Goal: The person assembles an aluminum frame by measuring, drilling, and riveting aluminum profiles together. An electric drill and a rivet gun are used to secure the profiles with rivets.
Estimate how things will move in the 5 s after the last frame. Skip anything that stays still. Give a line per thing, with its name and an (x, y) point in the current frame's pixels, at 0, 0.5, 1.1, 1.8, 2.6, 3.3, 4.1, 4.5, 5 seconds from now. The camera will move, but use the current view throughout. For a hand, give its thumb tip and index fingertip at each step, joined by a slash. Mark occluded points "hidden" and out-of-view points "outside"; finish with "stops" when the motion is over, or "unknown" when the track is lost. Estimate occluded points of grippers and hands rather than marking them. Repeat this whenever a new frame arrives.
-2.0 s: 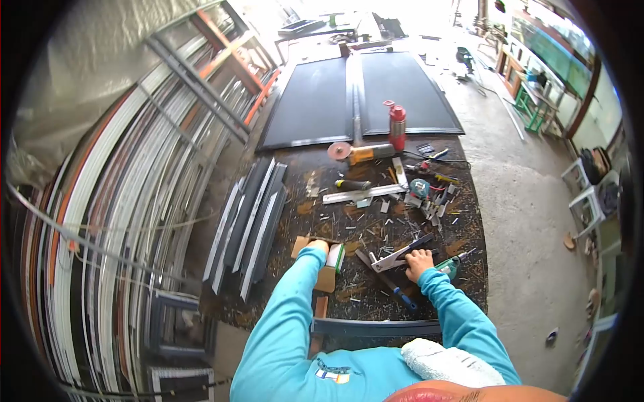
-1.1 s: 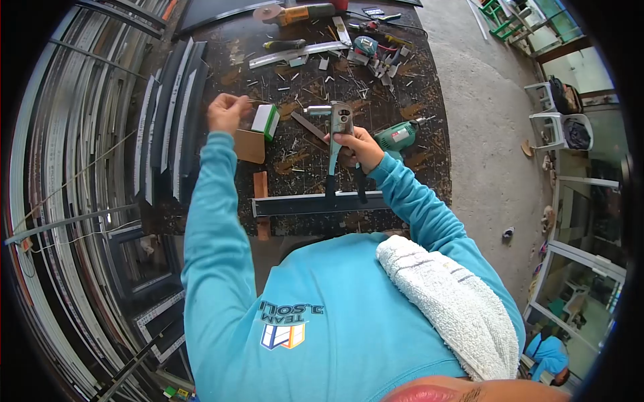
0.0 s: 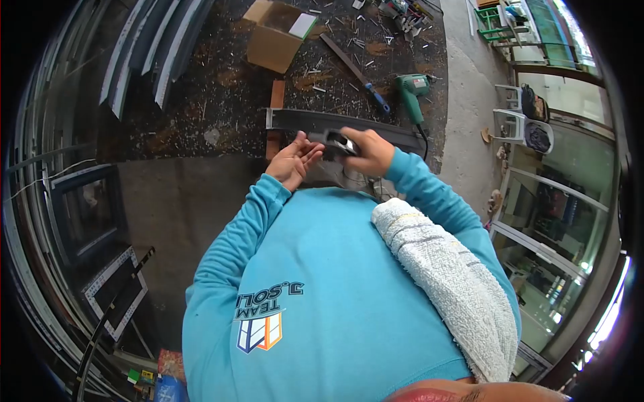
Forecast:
silver hand rivet gun with black grips: (340, 147) (319, 149) (314, 146) (314, 150) (436, 78) (374, 40) stops
green electric drill: (412, 92) (412, 92) (412, 92) (412, 92) (412, 92) (406, 83) (449, 190) (431, 191) (437, 189)
dark gray aluminum profile: (344, 127) (344, 127) (344, 127) (344, 127) (344, 127) (377, 128) (408, 132) (408, 132) (404, 136)
left hand: (301, 136)/(309, 144) (308, 165)/(309, 166) (346, 187)/(339, 176) (350, 191)/(346, 181) (266, 158)/(264, 152) (369, 106)/(363, 97) (358, 6)/(350, 2) (356, 7)/(350, 1) (395, 135)/(390, 122)
right hand: (345, 161)/(339, 145) (298, 144)/(303, 136) (294, 163)/(304, 149) (290, 158)/(301, 152) (490, 102)/(475, 90) (400, 88)/(431, 80) (464, 203)/(466, 180) (448, 201)/(446, 183) (455, 203)/(451, 180)

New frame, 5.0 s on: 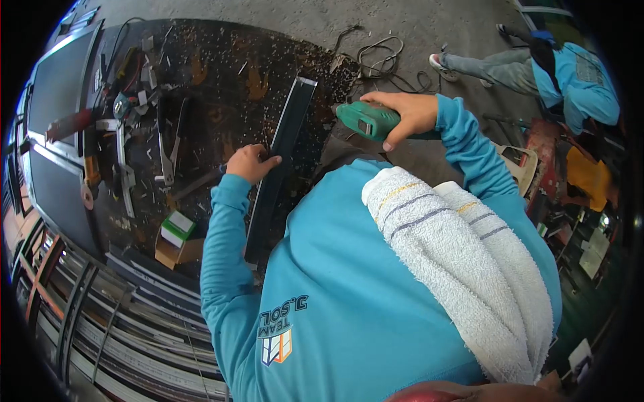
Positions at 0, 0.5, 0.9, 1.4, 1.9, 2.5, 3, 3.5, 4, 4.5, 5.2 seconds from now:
green electric drill: (368, 121) (366, 168) (288, 251) (294, 265) (286, 267) (275, 259) (280, 276) (283, 276) (283, 279) (357, 112) (321, 99)
dark gray aluminum profile: (276, 166) (256, 191) (251, 211) (243, 221) (230, 227) (198, 351) (211, 229) (187, 343) (210, 367) (211, 285) (202, 232)
small aluminum angle bracket: hidden hidden hidden hidden hidden hidden hidden hidden hidden (237, 277) (225, 218)
left hand: (277, 160)/(262, 152) (259, 171)/(248, 162) (251, 164)/(246, 158) (251, 176)/(240, 163) (222, 200)/(217, 184) (203, 342)/(188, 315) (217, 217)/(209, 204) (208, 333)/(196, 305) (203, 375)/(191, 365) (209, 286)/(210, 276) (202, 232)/(203, 220)
right hand: (390, 149)/(363, 101) (407, 192)/(343, 159) (311, 250)/(276, 245) (318, 271)/(279, 261) (311, 273)/(277, 262) (298, 262)/(267, 256) (300, 282)/(273, 271) (303, 283)/(276, 270) (305, 284)/(275, 273) (373, 146)/(349, 111) (345, 120)/(322, 101)

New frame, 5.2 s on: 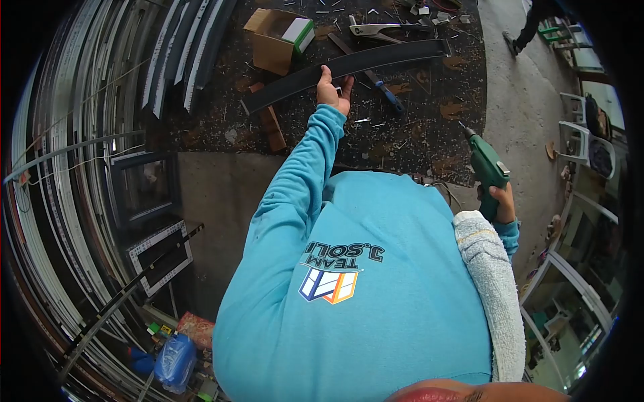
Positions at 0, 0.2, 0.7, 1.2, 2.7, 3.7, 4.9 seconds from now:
green electric drill: (488, 169) (490, 167) (495, 147) (440, 115) (444, 109) stops
dark gray aluminum profile: (340, 67) (354, 91) (359, 128) (352, 123) (353, 118) (355, 113) (356, 119)
flat file with blue handle: (368, 73) (368, 73) (368, 73) (368, 73) (243, 97) (243, 93) (264, 76)
small aluminum angle bracket: (339, 91) (342, 112) (349, 142) hidden hidden hidden hidden
left hand: (322, 67)/(331, 68) (331, 83)/(342, 86) (347, 117)/(357, 126) (363, 126)/(350, 107) (358, 124)/(362, 111) (360, 125)/(364, 111) (359, 136)/(359, 112)
right hand: (494, 188)/(484, 169) (496, 187)/(487, 167) (486, 163)/(506, 135) (420, 92)/(426, 71) (236, 80)/(239, 86) (231, 82)/(232, 90) (261, 69)/(244, 72)

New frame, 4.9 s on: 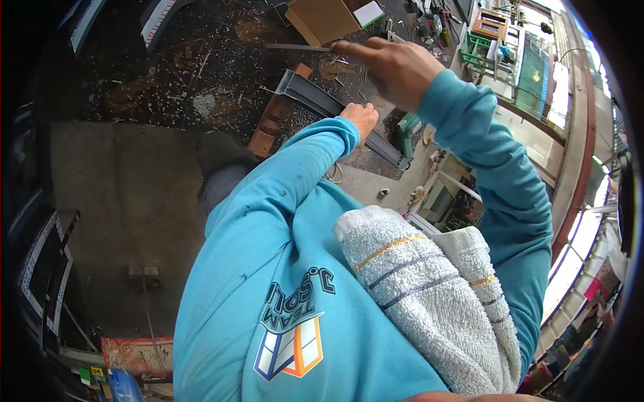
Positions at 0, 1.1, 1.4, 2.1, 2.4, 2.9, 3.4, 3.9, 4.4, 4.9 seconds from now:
green electric drill: (408, 131) (408, 131) (408, 131) (408, 131) (408, 131) (408, 131) (411, 120) (461, 156) (384, 123) (372, 110)
dark gray aluminum profile: (347, 117) (339, 121) (321, 125) (344, 130) (348, 128) (352, 128) (342, 119) (342, 119) (295, 94) (284, 92)
flat file with blue handle: (324, 49) (334, 75) (355, 93) (351, 85) stops
small aluminum angle bracket: hidden (286, 82) (274, 77) (246, 66) (233, 62) (221, 79) (215, 82) stops
left hand: (362, 142)/(366, 119) (286, 93)/(307, 69) (271, 91)/(293, 65) (273, 94)/(294, 70) (253, 71)/(247, 53) (241, 88)/(221, 68) (312, 106)/(308, 92) (262, 89)/(267, 85) (347, 155)/(357, 144) (365, 130)/(373, 113)
right hand: (374, 65)/(340, 44) (369, 102)/(368, 83) (405, 136)/(406, 125) (396, 169)/(404, 155) (409, 164)/(420, 153) (365, 141)/(371, 123) (396, 130)/(425, 121) (461, 174)/(463, 147) (409, 161)/(386, 96) (400, 150)/(373, 84)

